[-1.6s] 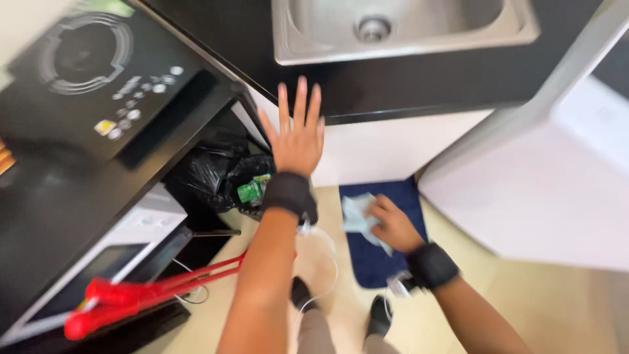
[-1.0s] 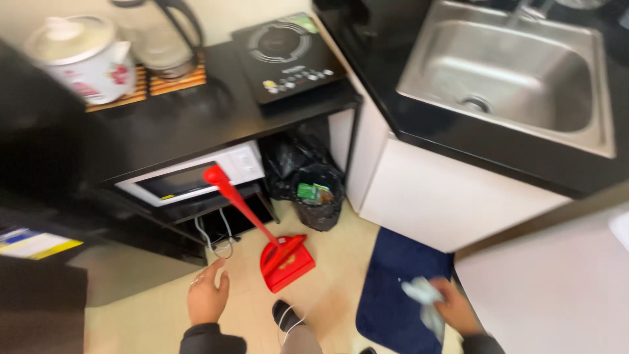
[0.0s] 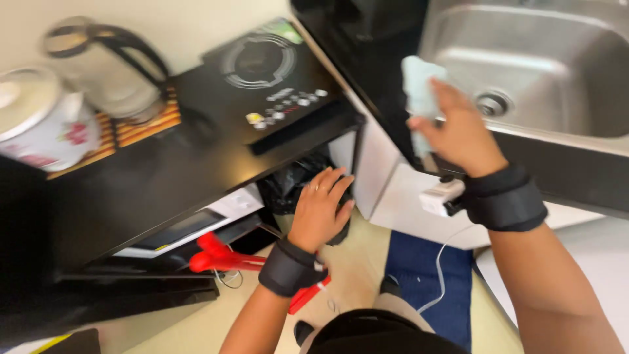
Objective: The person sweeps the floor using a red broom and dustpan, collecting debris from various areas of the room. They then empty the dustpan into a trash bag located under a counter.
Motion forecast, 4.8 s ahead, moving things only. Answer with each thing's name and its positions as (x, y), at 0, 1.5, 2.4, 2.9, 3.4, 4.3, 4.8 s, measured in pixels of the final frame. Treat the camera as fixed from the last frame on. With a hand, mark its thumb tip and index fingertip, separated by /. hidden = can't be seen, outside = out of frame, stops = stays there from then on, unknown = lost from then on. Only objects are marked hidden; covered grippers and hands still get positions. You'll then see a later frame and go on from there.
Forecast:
light blue cloth: (421, 93) (427, 106) (427, 106) (427, 106) (427, 106) hidden hidden
red broom: (241, 265) (239, 270) outside outside outside outside outside
red long-handled dustpan: (305, 293) (305, 293) (326, 328) outside outside outside outside
left hand: (350, 204)/(348, 178) (228, 290)/(212, 255) outside outside outside outside outside
right hand: (416, 119)/(433, 79) (233, 292)/(230, 258) outside outside outside outside outside

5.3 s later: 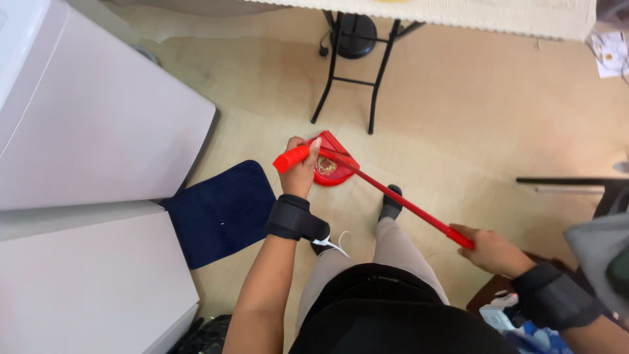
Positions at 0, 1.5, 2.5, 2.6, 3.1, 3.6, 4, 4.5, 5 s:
red broom: (393, 196) (412, 246) (459, 279) (462, 275) (531, 305) (475, 238) (558, 201) outside (586, 143)
red long-handled dustpan: (328, 163) (322, 206) (470, 227) (469, 228) (473, 224) (484, 209) (554, 147) outside outside
left hand: (319, 142)/(308, 146) (319, 176)/(312, 169) (468, 210)/(459, 202) (468, 205)/(458, 197) (458, 192)/(448, 186) (489, 168)/(478, 164) (565, 130)/(552, 125) outside/(618, 66) outside/(627, 47)
right hand: (467, 253)/(459, 225) (476, 318)/(479, 293) outside/(474, 338) outside/(487, 346) outside (496, 332)/(497, 312) (566, 278)/(570, 262) outside (606, 195)/(614, 184)

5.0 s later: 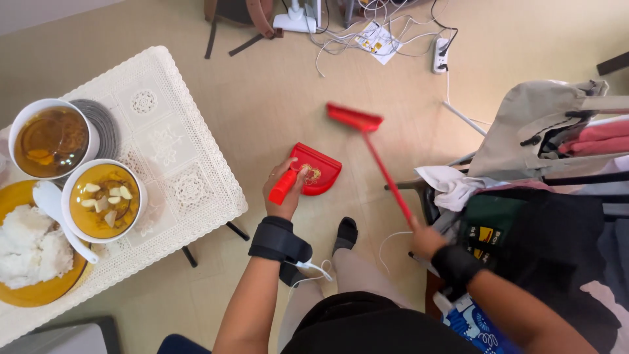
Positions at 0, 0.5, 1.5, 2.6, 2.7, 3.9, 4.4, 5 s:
red broom: (381, 169) (391, 206) (405, 180) (435, 152) (444, 145) (432, 78) (450, 47) (407, 118)
red long-handled dustpan: (312, 170) (310, 180) (337, 185) (421, 95) (424, 84) (409, 41) (413, 36) (405, 53)
left hand: (305, 169)/(293, 159) (316, 180)/(309, 167) (366, 154)/(371, 139) (411, 93)/(422, 78) (412, 84)/(422, 67) (391, 38)/(392, 26) (390, 40)/(393, 28) (398, 48)/(401, 34)
right hand: (421, 208)/(424, 190) (411, 251)/(414, 228) (416, 249)/(426, 235) (423, 211)/(430, 204) (425, 199)/(434, 194) (417, 133)/(425, 125) (434, 96)/(439, 91) (412, 172)/(416, 164)

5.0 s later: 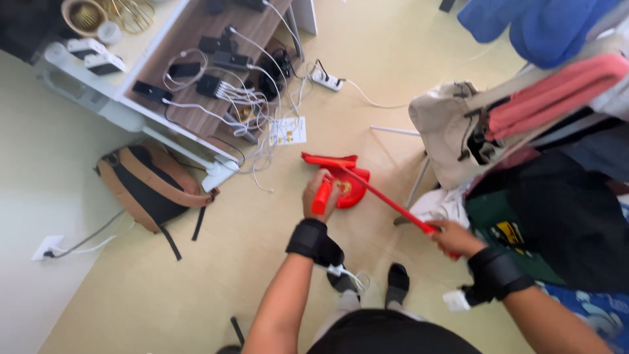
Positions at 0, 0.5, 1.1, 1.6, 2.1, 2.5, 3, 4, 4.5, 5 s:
red broom: (381, 197) (378, 194) (396, 227) (351, 211) (415, 230) (435, 209) (418, 255) (430, 253) (423, 300) outside
red long-handled dustpan: (344, 187) (331, 233) (327, 244) (309, 248) (336, 246) (356, 235) (354, 240) (368, 267) (372, 311) outside
left hand: (336, 187)/(329, 178) (314, 224)/(306, 218) (307, 231)/(299, 224) (285, 242)/(277, 237) (328, 230)/(325, 220) (354, 223)/(353, 214) (348, 221)/(347, 214) (360, 270)/(353, 262) (369, 313)/(362, 307) outside
right hand: (429, 237)/(423, 223) (416, 238)/(413, 226) (464, 273)/(454, 255) (404, 240)/(393, 232) (494, 263)/(484, 246) (455, 254)/(459, 239) (480, 304)/(472, 287) (514, 307)/(498, 279) outside/(481, 335) outside

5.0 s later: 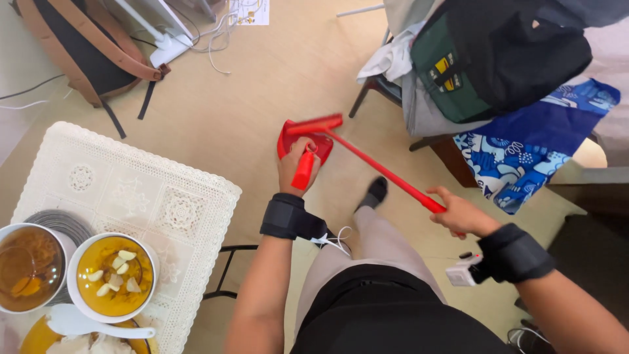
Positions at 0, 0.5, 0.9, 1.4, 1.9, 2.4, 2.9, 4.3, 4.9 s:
red broom: (374, 164) (391, 198) (466, 182) (462, 226) (415, 170) (447, 227) (475, 179) (402, 156) (387, 172)
red long-handled dustpan: (305, 145) (336, 176) (387, 188) (406, 207) (375, 206) (374, 209) (421, 212) (361, 137) (367, 176)
left hand: (315, 154)/(312, 145) (336, 166)/(329, 154) (377, 186)/(374, 177) (382, 204)/(378, 198) (352, 195)/(348, 189) (354, 198)/(351, 191) (408, 200)/(407, 190) (363, 143)/(353, 132) (380, 146)/(371, 145)
right hand: (429, 217)/(425, 192) (454, 247)/(445, 228) (527, 244)/(517, 222) (542, 269)/(522, 246) (468, 213)/(457, 192) (533, 274)/(505, 242) (490, 218)/(489, 201) (390, 175)/(400, 168) (384, 250)/(394, 227)

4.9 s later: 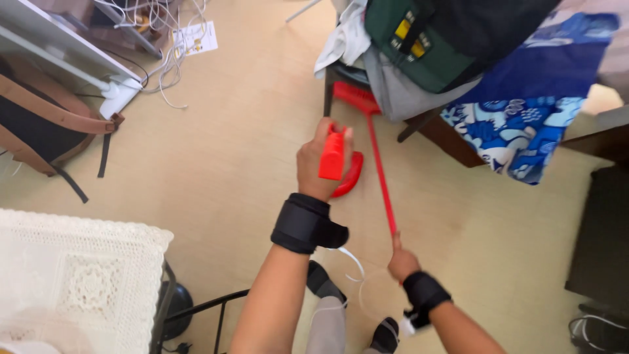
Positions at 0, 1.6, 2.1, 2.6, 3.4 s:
red broom: (379, 167) (374, 219) hidden hidden (401, 220)
red long-handled dustpan: (344, 172) (338, 231) (376, 153) (381, 141) (378, 174)
left hand: (351, 129)/(338, 131) (374, 198)/(365, 192) (382, 134)/(371, 132) (378, 109)/(366, 110) (366, 150)/(356, 149)
right hand: (398, 258)/(403, 228) (390, 302)/(398, 282) unknown

